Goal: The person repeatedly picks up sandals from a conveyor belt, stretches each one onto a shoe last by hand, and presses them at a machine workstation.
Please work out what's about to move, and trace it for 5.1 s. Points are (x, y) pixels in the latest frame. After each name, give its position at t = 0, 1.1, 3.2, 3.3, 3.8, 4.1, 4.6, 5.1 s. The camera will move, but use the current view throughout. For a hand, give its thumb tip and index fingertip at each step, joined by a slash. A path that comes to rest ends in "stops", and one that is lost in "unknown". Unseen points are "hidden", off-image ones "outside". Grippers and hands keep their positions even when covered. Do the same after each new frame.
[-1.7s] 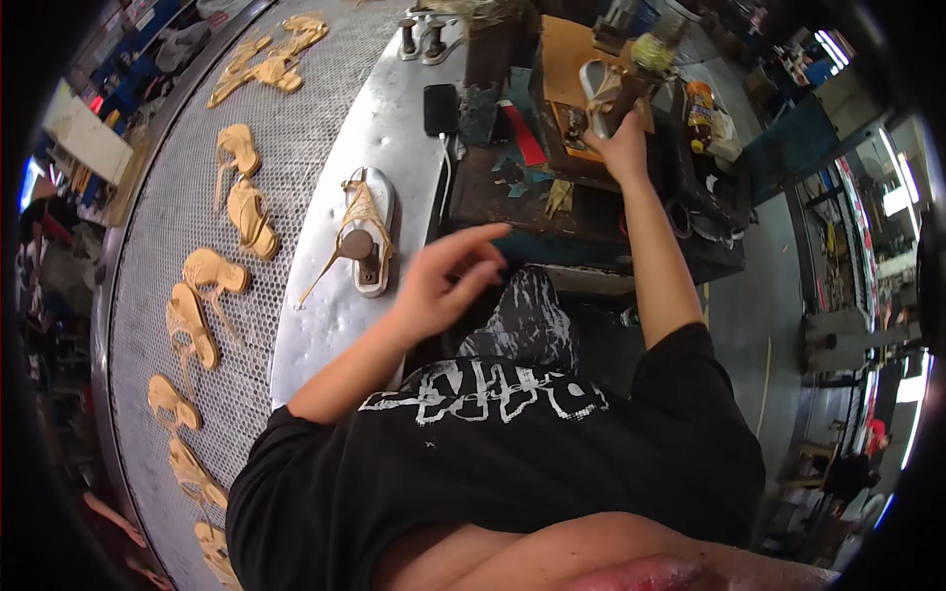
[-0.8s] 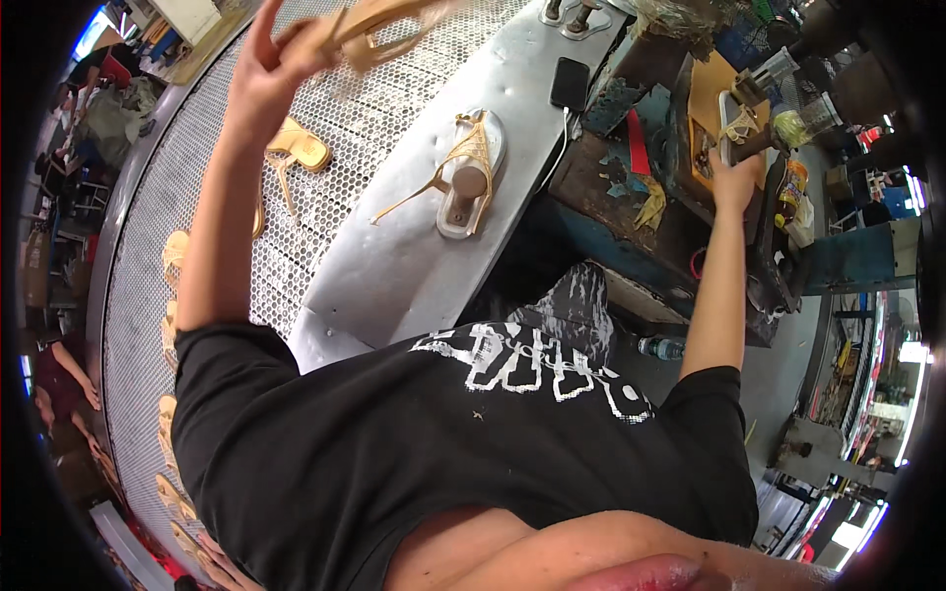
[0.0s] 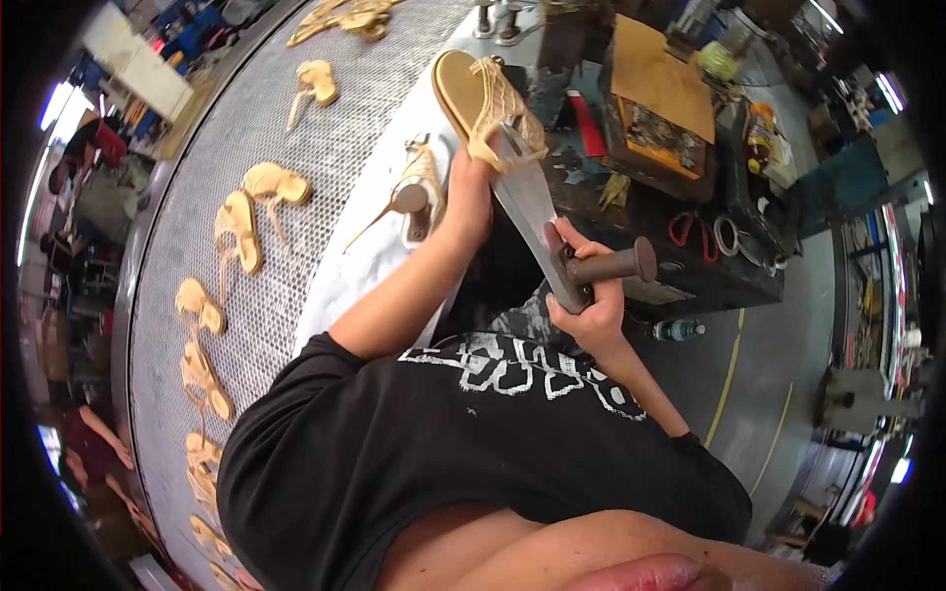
metal shoe last with brown peg: (538, 219) (674, 77) (441, 175) (415, 173) stops
metal shoe last with brown peg: (424, 192) (424, 192) (424, 192) (424, 192) (373, 215) (453, 241) (606, 220) (672, 131)
tan strappy sandal: (482, 111) (670, 68) hidden hidden hidden hidden hidden hidden
tan strappy sandal: (276, 183) (281, 169) (283, 236) (281, 255) (355, 246) (333, 132) (545, 100) (664, 125)
tan strappy sandal: (418, 180) (418, 180) (418, 180) (418, 180) (360, 201) (235, 92) stops
left hand: (491, 139)/(504, 133) (304, 192)/(317, 160) (308, 250)/(307, 229) (304, 275)/(303, 252) (350, 262)/(375, 237) (357, 155)/(387, 144) (576, 189)/(583, 160) (565, 263)/(576, 222)
right hand: (551, 297)/(576, 254) (671, 102)/(689, 92) (475, 230)/(477, 188) (454, 223)/(467, 182) (401, 274)/(401, 213) (497, 324)/(503, 271) (600, 310)/(639, 268) (652, 167)/(691, 135)

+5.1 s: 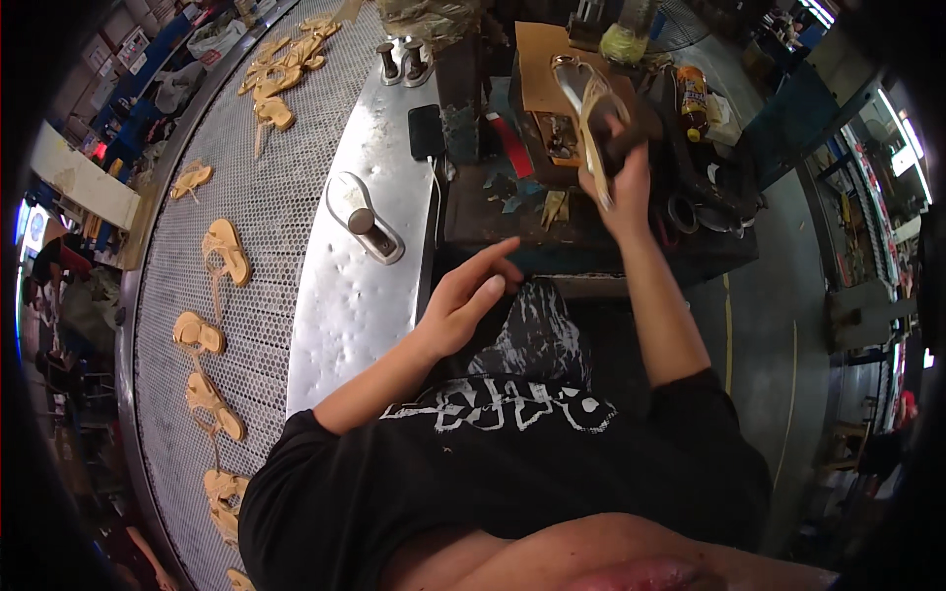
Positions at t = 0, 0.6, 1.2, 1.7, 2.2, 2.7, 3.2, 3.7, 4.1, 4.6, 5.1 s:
metal shoe last with brown peg: (594, 126) (624, 90) (612, 84) (524, 164) (479, 270) (593, 98) (612, 72) (610, 90) (444, 260) (544, 219) (610, 91)
tan strappy sandal: (594, 118) (594, 82) (600, 82) (515, 158) (257, 119) stops
tan strappy sandal: (272, 112) (272, 112) (293, 160) (333, 318) (382, 189) (586, 100) (596, 68) (598, 88) (347, 160) (213, 156) (213, 156)
tan strappy sandal: (226, 250) (226, 250) (226, 250) (226, 250) (226, 250) (226, 250) (236, 208) (245, 205) (325, 264) (531, 235) (597, 93)
left hand: (499, 281)/(508, 239) (311, 125)/(295, 121) (276, 190)/(270, 183) (391, 355)/(399, 305) (431, 239)/(430, 211) (526, 352)/(541, 322) (260, 214)/(232, 236) (276, 230)/(276, 211) (351, 263)/(372, 235) (536, 330)/(527, 270) (315, 289)/(316, 244)
right hand: (582, 165)/(616, 124) (612, 116)/(634, 88) (598, 114)/(625, 95) (521, 226)/(550, 185) (507, 355)/(517, 308) (579, 137)/(616, 117) (606, 102)/(626, 84) (598, 132)/(633, 112) (469, 351)/(479, 292) (535, 309)/(581, 254) (589, 134)/(627, 104)

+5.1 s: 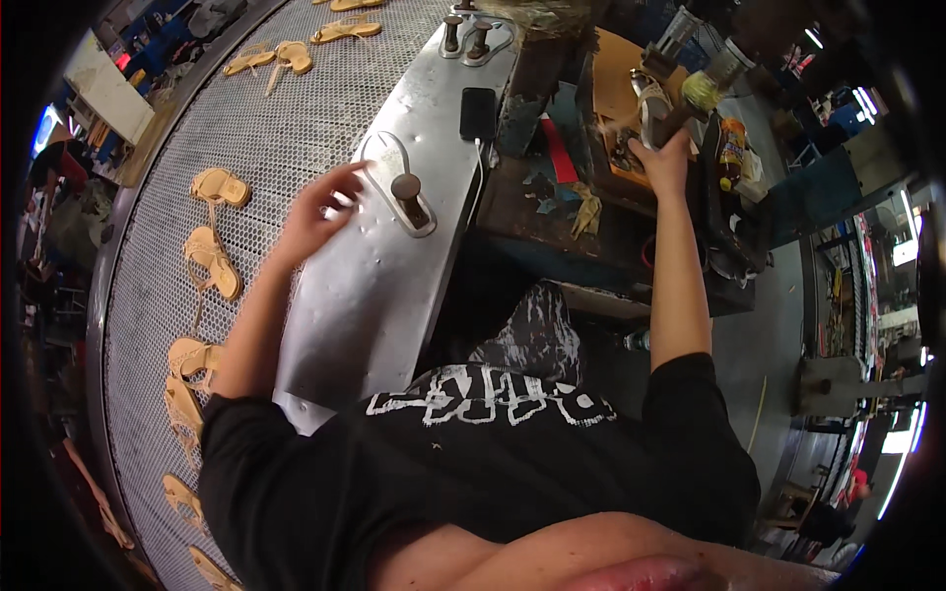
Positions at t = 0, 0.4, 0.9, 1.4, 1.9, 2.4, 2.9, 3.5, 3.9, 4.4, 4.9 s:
metal shoe last with brown peg: (653, 111) (655, 103) (647, 121) (473, 261) (617, 199) (656, 102) (652, 94) (482, 246) (515, 244) (652, 120) (666, 111)
tan strappy sandal: (219, 186) (212, 179) (251, 113) (313, 163) (642, 203) (643, 100) (637, 93) (367, 221) hidden hidden hidden
tan strappy sandal: (211, 262) (211, 262) (211, 262) (211, 262) (211, 262) (211, 262) (218, 199) (372, 275) (515, 242) (652, 121) (652, 109)
tan strappy sandal: (194, 358) (194, 358) (194, 358) (194, 358) (194, 358) (194, 358) (194, 358) (194, 358) (194, 358) (194, 358) (192, 308)
left hand: (349, 215)/(364, 170) (237, 196)/(264, 165) (262, 159)/(236, 126) (364, 151)/(377, 144) (572, 326)/(583, 254) (246, 276)/(266, 231) (245, 182)/(249, 153) (431, 264)/(444, 226) (538, 295)/(526, 248) (374, 259)/(359, 221) (242, 272)/(247, 251)
right hand: (630, 141)/(668, 124) (646, 129)/(673, 115) (629, 154)/(661, 141) (517, 344)/(526, 285) (595, 250)/(643, 211) (645, 132)/(676, 115) (645, 125)/(669, 113) (493, 320)/(520, 261) (511, 347)/(555, 298) (631, 150)/(672, 134) (657, 129)/(681, 117)

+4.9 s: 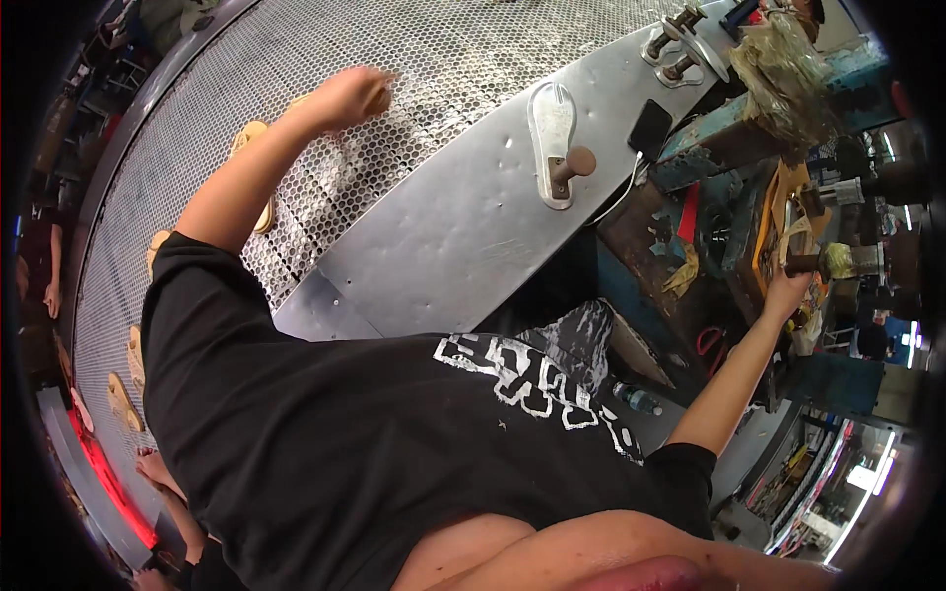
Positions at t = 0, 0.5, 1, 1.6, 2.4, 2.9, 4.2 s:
metal shoe last with brown peg: (791, 244) (755, 253) (613, 303) (774, 236) (802, 243) (645, 266) (796, 226)
tan strappy sandal: (788, 236) (754, 250) hidden hidden hidden hidden hidden
tan strappy sandal: (318, 103) (475, 226) (697, 251) (794, 259) (794, 242) (705, 269) hidden
tan strappy sandal: (254, 170) (254, 170) (254, 170) (254, 170) (375, 107) (639, 257) (790, 231)
left hand: (374, 106)/(390, 92) (551, 271)/(562, 218) (610, 202)/(611, 189) (529, 265)/(547, 223) (366, 115)/(359, 94) (601, 235)/(623, 216) (225, 255)/(200, 274)
right hand: (776, 251)/(796, 256) (720, 266)/(753, 259) (584, 381)/(637, 349) (744, 251)/(775, 259) (777, 257)/(797, 257) (612, 328)/(659, 296) (785, 241)/(793, 241)

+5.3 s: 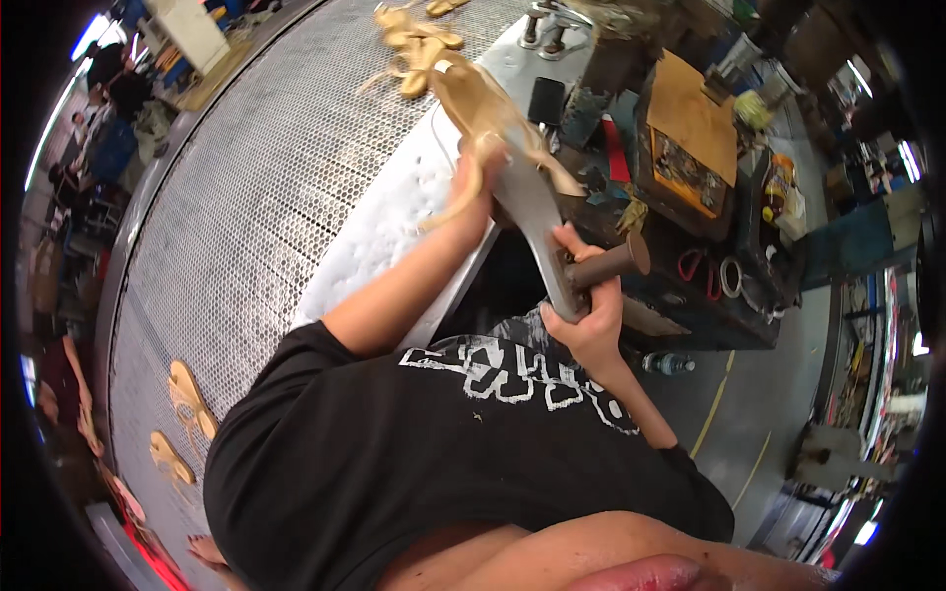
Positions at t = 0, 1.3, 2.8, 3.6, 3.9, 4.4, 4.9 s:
metal shoe last with brown peg: (535, 222) (716, 114) (664, 187) (685, 118) (709, 130) (687, 122) (706, 125)
tan strappy sandal: (480, 115) (707, 112) hidden hidden hidden hidden hidden
tan strappy sandal: (189, 396) (197, 344) (685, 172) (681, 117) (707, 131) (679, 129) (696, 124)
tan strappy sandal: (170, 457) (170, 457) (170, 457) (170, 457) (170, 457) (162, 403) (203, 200)
left hand: (496, 148)/(506, 145) (213, 349)/(201, 368) (627, 227)/(641, 199) (519, 275)/(531, 251) (305, 237)/(303, 223) (177, 421)/(175, 435) (219, 237)/(223, 225)
right hand: (548, 307)/(572, 248) (708, 136)/(732, 126) (631, 256)/(668, 222) (667, 150)/(697, 135) (707, 145)/(734, 142) (489, 199)/(496, 179) (694, 150)/(732, 141)

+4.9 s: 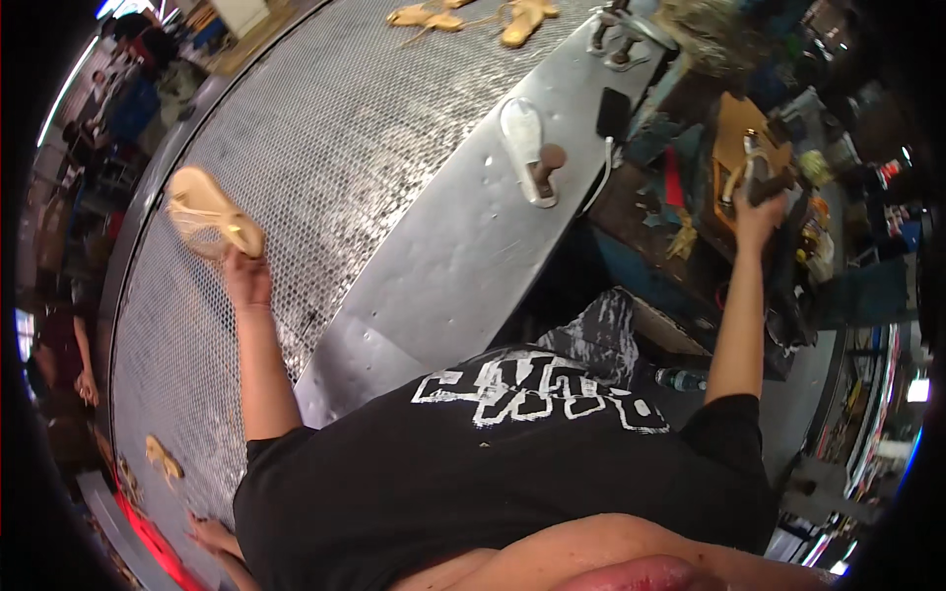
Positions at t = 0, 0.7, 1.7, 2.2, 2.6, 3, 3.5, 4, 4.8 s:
metal shoe last with brown peg: (757, 167) (579, 248) (752, 159) (774, 156) (769, 169) (761, 172) (738, 187) (546, 283) (752, 170)
tan strappy sandal: (748, 165) (455, 72) hidden hidden hidden hidden hidden hidden hidden
tan strappy sandal: (216, 214) (486, 175) (748, 152) (771, 152) (768, 163) (760, 167) (738, 175) hidden hidden
tan strappy sandal: (163, 458) (163, 458) (163, 458) (163, 458) (163, 458) (143, 430) (277, 252) (438, 98) (733, 155)
left hand: (232, 243)/(237, 228) (472, 151)/(499, 144) (560, 299)/(573, 269) (178, 386)/(162, 393) (169, 442)/(174, 460) (168, 442)/(166, 455) (312, 302)/(319, 279) (464, 152)/(486, 150) (537, 303)/(558, 287)
right hand: (740, 190)/(778, 186) (584, 313)/(614, 265) (738, 182)/(759, 179) (769, 171)/(788, 176) (760, 190)/(789, 180) (748, 200)/(780, 197) (713, 204)/(742, 193) (593, 360)/(609, 300) (725, 189)/(756, 190)

